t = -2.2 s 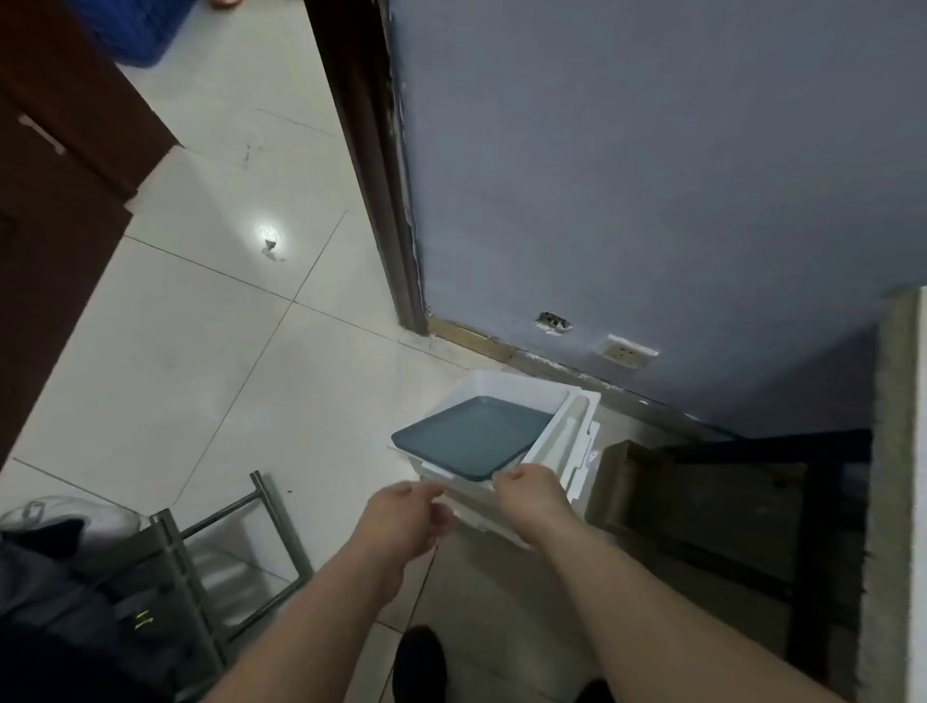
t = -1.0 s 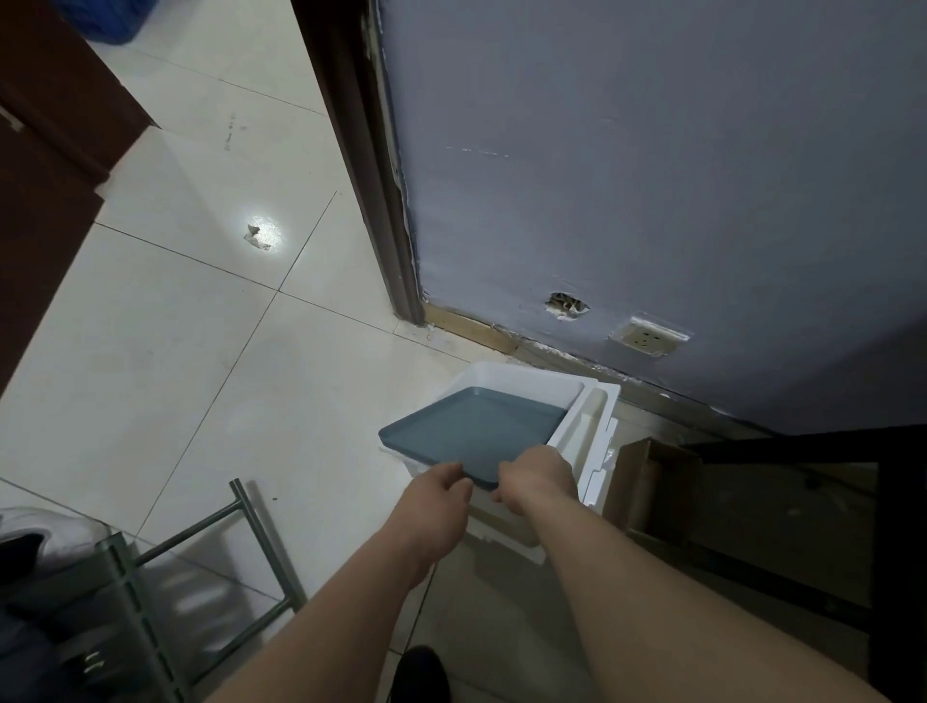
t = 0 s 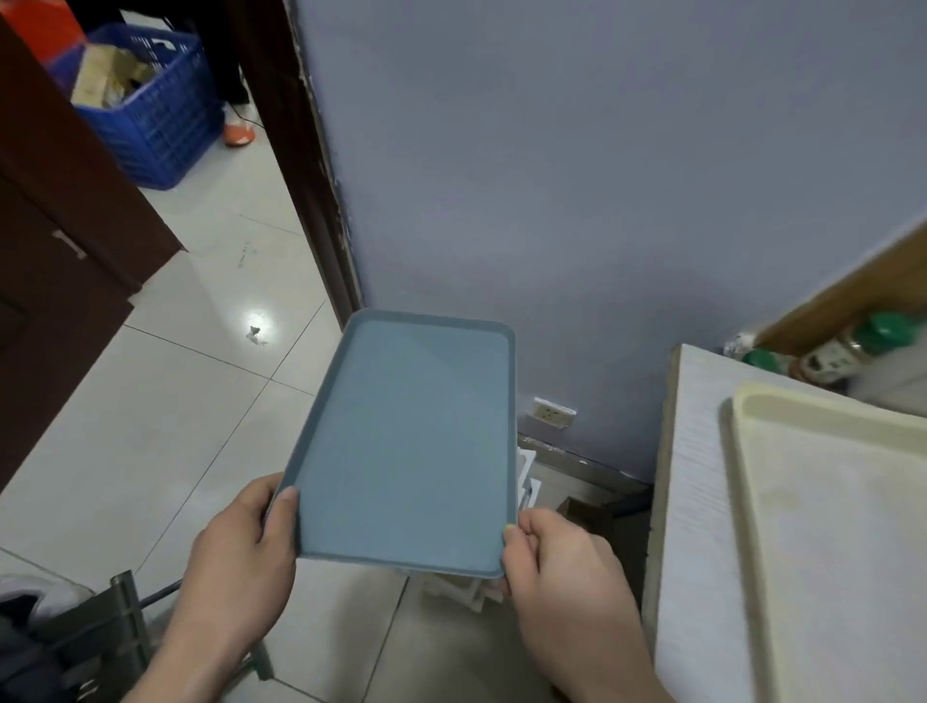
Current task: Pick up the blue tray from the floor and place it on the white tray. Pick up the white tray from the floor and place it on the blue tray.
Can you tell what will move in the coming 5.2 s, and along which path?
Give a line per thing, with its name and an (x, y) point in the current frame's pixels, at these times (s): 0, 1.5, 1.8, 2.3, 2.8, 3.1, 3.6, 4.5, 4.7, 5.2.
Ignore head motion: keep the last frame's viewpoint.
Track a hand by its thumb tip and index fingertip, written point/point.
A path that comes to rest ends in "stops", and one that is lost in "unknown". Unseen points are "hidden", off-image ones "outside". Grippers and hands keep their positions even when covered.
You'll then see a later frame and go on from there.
blue-gray flat tray: (410, 435) (831, 601) (822, 596) (814, 596) (810, 588) (810, 580) (826, 585) (896, 599) stops
cream flat tray: (855, 551) (855, 551) (847, 593) (838, 594) (829, 583) (827, 577) (821, 561) stops
left hand: (286, 489)/(312, 497) outside/(849, 631) outside/(838, 596) (834, 701)/(819, 593) (824, 702)/(808, 587) outside/(841, 599) outside/(826, 608) (405, 465)/(419, 472) (386, 476)/(402, 477) (375, 502)/(384, 505)
right hand: (509, 526)/(526, 562) outside outside outside outside outside outside (488, 486)/(488, 510) (476, 497)/(474, 516) (456, 528)/(449, 542)

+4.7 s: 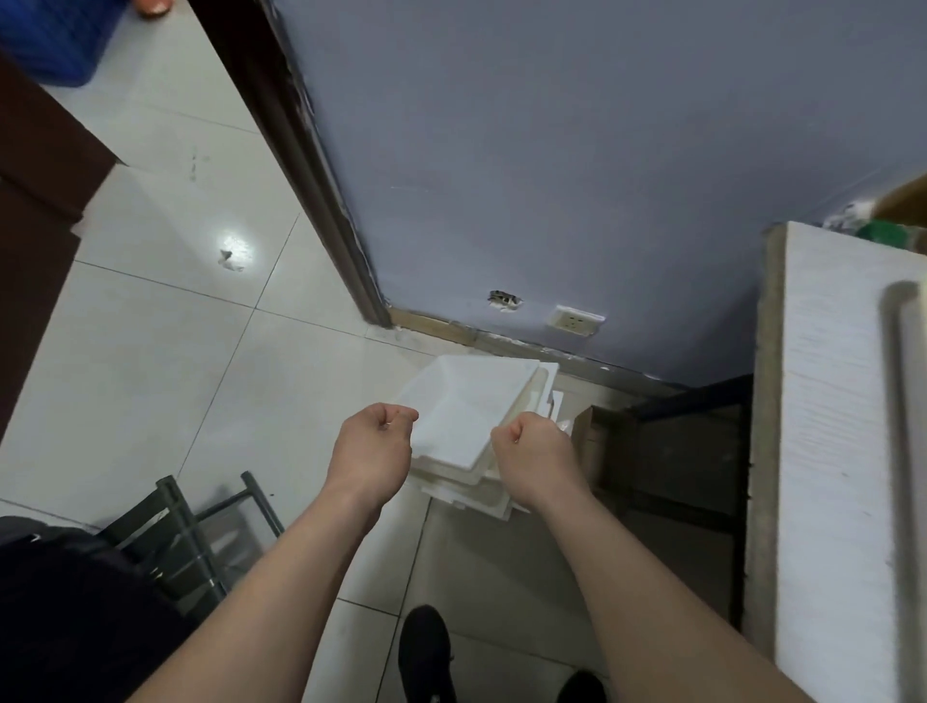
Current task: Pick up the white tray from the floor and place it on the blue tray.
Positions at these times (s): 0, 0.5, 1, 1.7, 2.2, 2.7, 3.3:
deep white plastic tray: (463, 410) (463, 410) (450, 407) (438, 414) (445, 446) (457, 487) outside
left hand: (401, 416)/(419, 415) (390, 438)/(401, 441) (381, 444)/(391, 448) (331, 459)/(317, 478) (313, 502)/(321, 517) (263, 634)/(287, 626) outside
right hand: (507, 429)/(507, 451) (481, 455)/(475, 470) (469, 457)/(469, 464) (495, 482)/(505, 488) (535, 565)/(560, 574) (682, 677)/(695, 696) outside

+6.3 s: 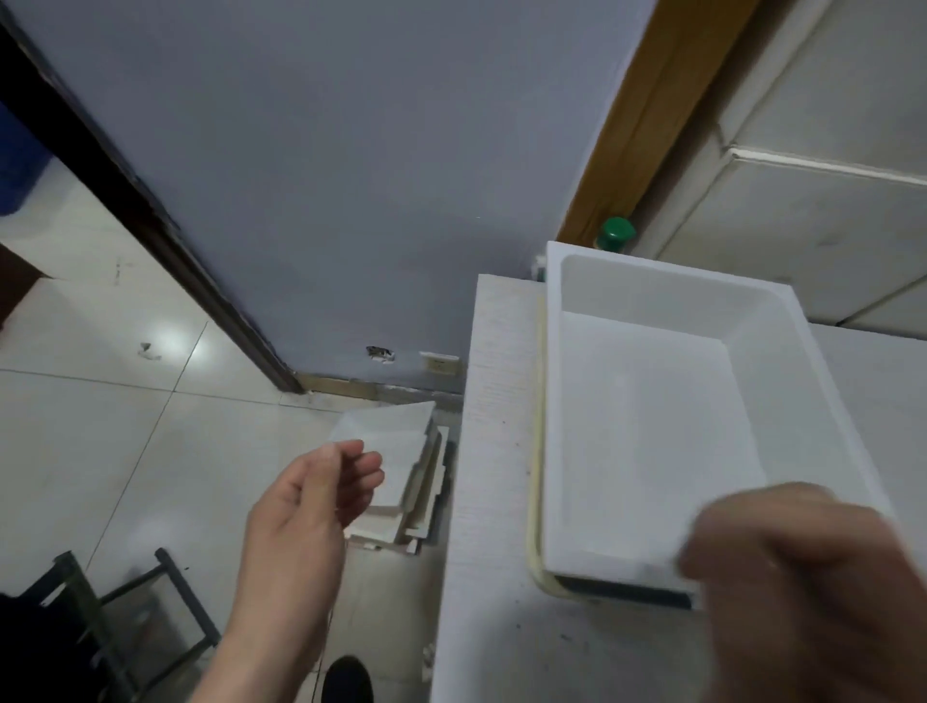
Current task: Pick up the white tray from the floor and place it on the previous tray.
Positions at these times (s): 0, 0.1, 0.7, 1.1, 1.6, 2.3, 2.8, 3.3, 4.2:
deep white plastic tray: (384, 452) (384, 452) (384, 452) (384, 452) (261, 434) (137, 382) outside hidden hidden
left hand: (326, 447)/(366, 450) (279, 448)/(311, 449) (227, 480)/(242, 482) (270, 502)/(282, 503) (281, 504)/(293, 508) (236, 498)/(248, 490) (129, 508)/(154, 496) (1, 536)/(59, 428) (628, 504)/(701, 414)
right hand: (687, 500)/(662, 541) (466, 484)/(453, 505) (358, 439)/(354, 454) (386, 476)/(398, 484) (364, 471)/(363, 480) (340, 414)/(354, 430) (323, 403)/(323, 365) (428, 422)/(409, 330) outside

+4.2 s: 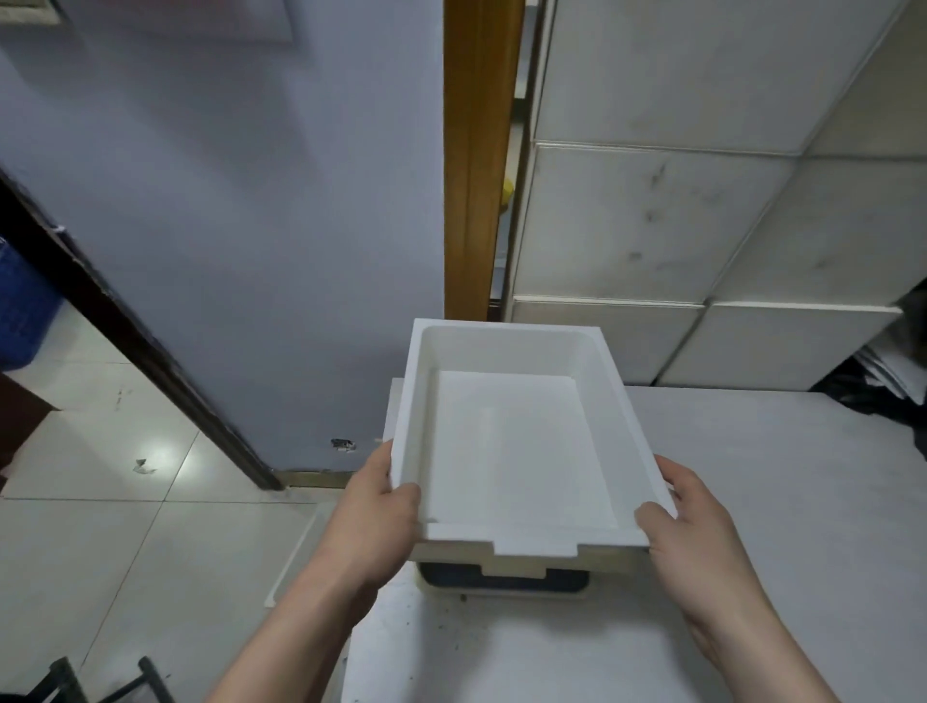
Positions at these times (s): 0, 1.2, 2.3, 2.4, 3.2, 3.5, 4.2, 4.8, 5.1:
deep white plastic tray: (519, 435) (513, 446) (538, 462) stops
deep white plastic tray: (322, 583) (322, 583) (322, 583) (322, 583) (322, 583) (322, 583) (322, 583) (311, 552) (295, 535)
left hand: (400, 499)/(439, 452) (414, 499)/(443, 467) (284, 532)/(297, 515) (251, 558)/(267, 540) (200, 580)/(214, 574) (234, 588)/(244, 585) (255, 613)/(266, 613) (262, 616)/(272, 615) (252, 610)/(262, 610)
right hand: (649, 520)/(631, 458) (635, 509)/(621, 466) (424, 448)/(418, 436) (347, 467)/(340, 459) (305, 550)/(297, 560) (331, 582)/(330, 593) (350, 599)/(367, 602) (346, 596)/(351, 607) (332, 564)/(335, 572)

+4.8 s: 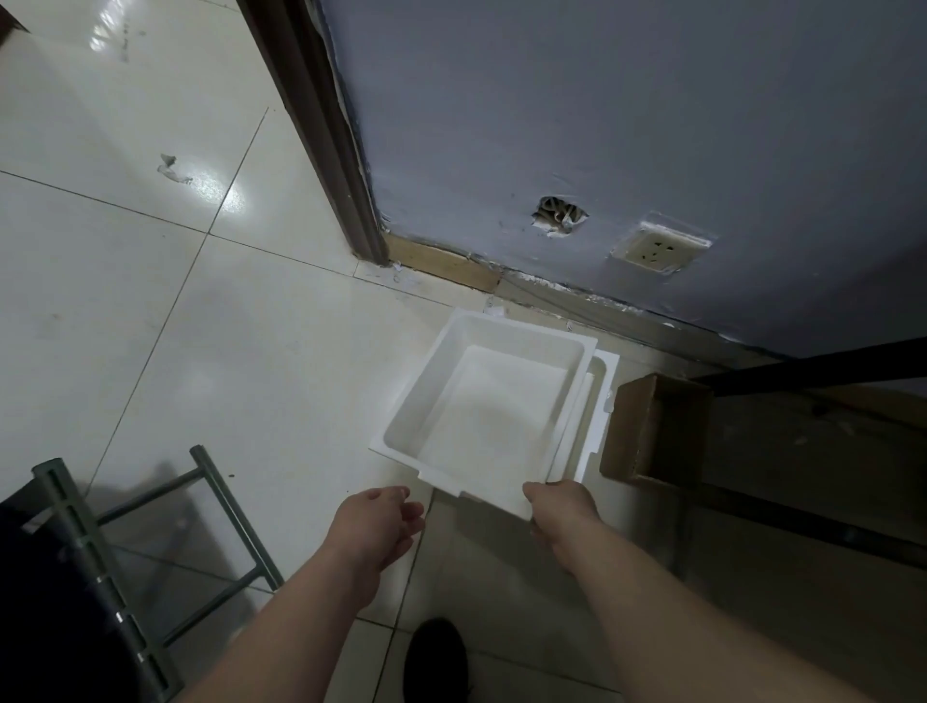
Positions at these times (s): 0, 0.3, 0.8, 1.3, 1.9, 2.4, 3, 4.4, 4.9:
deep white plastic tray: (490, 410) (489, 391) (456, 408) (426, 420) (365, 408) (538, 263) hidden hidden hidden
left hand: (396, 497)/(410, 495) (387, 495)/(400, 493) (316, 463)/(315, 496) (273, 516)/(288, 549) outside unknown
right hand: (530, 491)/(531, 504) (532, 446)/(544, 466) (551, 459)/(571, 484) (567, 527)/(614, 546) outside unknown

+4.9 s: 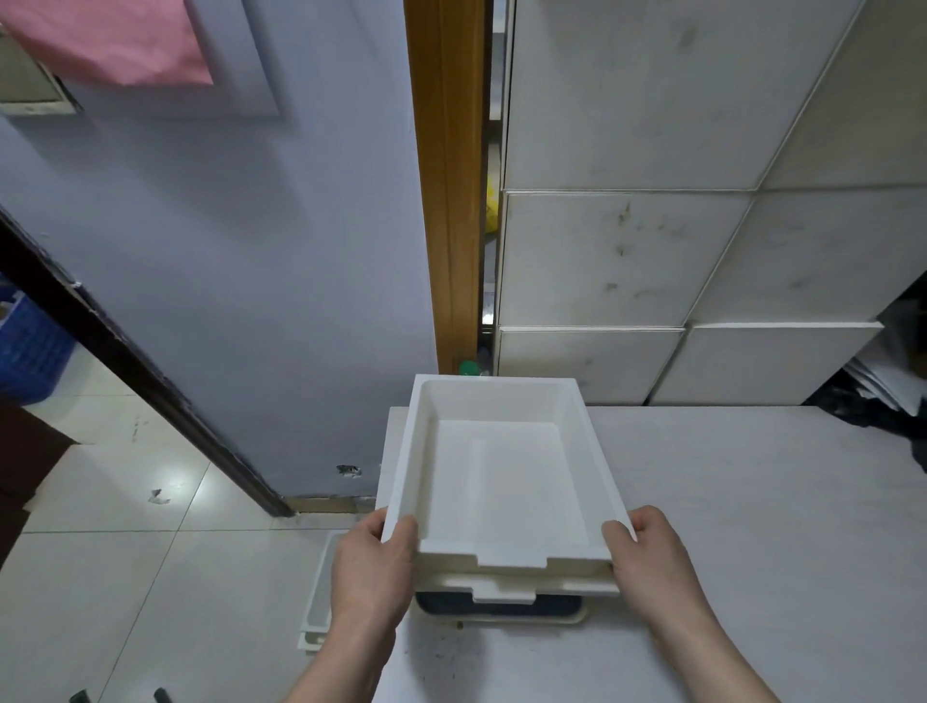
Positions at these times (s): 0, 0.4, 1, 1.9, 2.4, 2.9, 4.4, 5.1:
deep white plastic tray: (503, 468) (503, 477) (504, 486) (526, 480) (526, 480) (526, 480) hidden hidden
deep white plastic tray: (323, 587) (323, 587) (323, 587) (323, 587) (323, 587) (323, 587) (323, 587) (298, 570)
left hand: (405, 528)/(420, 542) (406, 523)/(427, 535) (398, 522)/(394, 489) (394, 486)/(397, 457) (229, 551)/(244, 544) (186, 613)/(199, 613) (303, 631)/(311, 630) (304, 623)/(301, 629)
right hand: (615, 531)/(616, 540) (605, 527)/(610, 536) (597, 530)/(593, 494) (568, 500)/(603, 456) (259, 516)/(272, 530) (285, 569)/(286, 583) (385, 595)/(399, 598) (336, 591)/(340, 595)

